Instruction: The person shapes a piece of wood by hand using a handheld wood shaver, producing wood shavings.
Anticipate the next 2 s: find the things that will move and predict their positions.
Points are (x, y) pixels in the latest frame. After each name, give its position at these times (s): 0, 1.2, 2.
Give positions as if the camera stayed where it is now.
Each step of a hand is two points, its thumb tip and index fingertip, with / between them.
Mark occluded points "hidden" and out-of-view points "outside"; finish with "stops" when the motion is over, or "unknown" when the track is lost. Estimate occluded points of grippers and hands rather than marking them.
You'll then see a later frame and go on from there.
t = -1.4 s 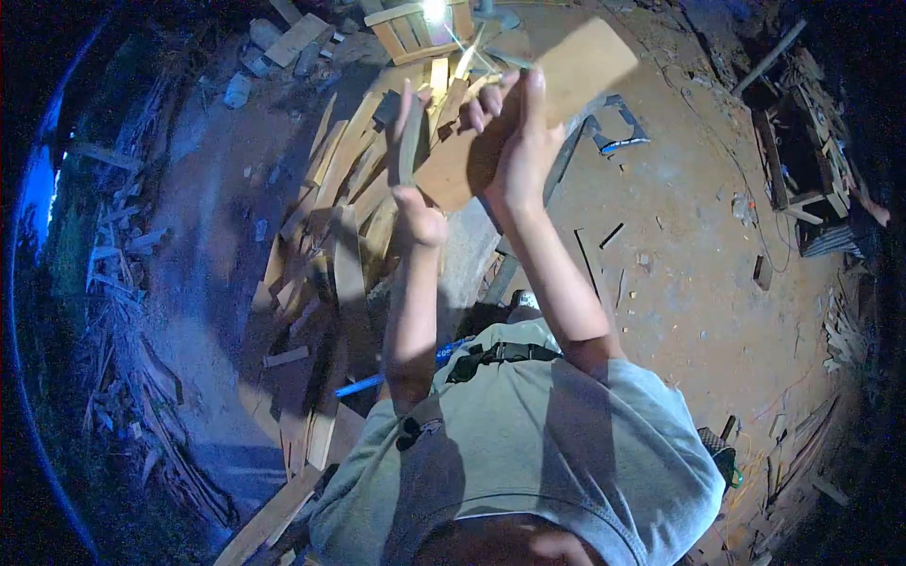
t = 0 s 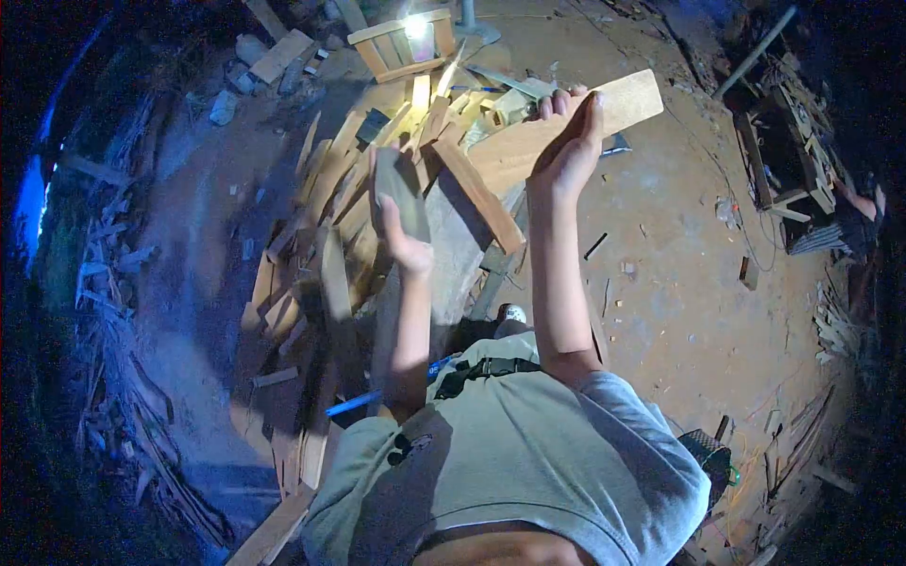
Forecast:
long light-brown wooden board: (563, 133) (562, 94) (548, 148)
gray rectangular sanding block: (402, 195) (408, 193) (410, 219)
left hand: (380, 199)/(382, 152) (396, 209)/(398, 170) (400, 207)/(394, 165)
right hand: (601, 99)/(575, 93) (597, 70)/(560, 58) (578, 117)/(568, 102)

